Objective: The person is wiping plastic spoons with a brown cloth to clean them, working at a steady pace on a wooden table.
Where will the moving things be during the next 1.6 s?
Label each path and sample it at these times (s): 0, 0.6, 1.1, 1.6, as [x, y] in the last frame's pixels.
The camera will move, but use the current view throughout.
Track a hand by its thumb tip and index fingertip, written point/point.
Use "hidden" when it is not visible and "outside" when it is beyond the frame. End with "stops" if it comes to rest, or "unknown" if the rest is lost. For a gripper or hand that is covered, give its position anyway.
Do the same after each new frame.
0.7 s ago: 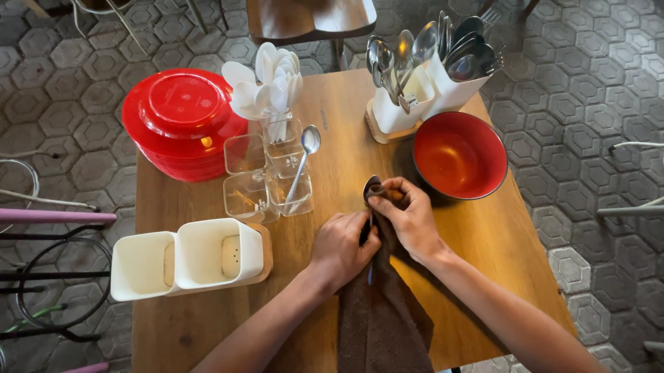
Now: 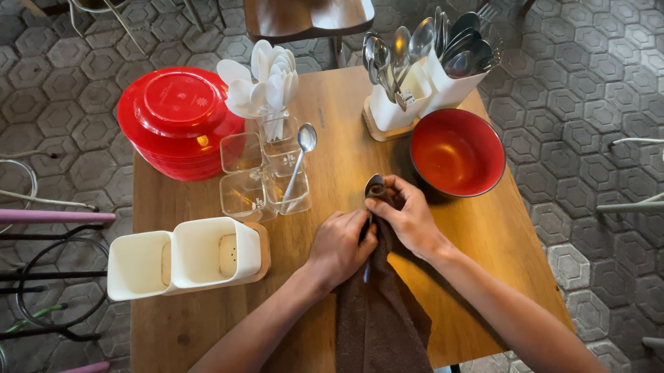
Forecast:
long-handled metal spoon: [370, 214] [370, 215] [366, 209] [331, 208]
left hand: [375, 228]/[370, 228] [374, 231]/[374, 211] [372, 225]/[373, 210] [335, 209]/[353, 212]
right hand: [368, 203]/[372, 190] [372, 194]/[382, 173] [375, 194]/[384, 180] [389, 180]/[390, 177]

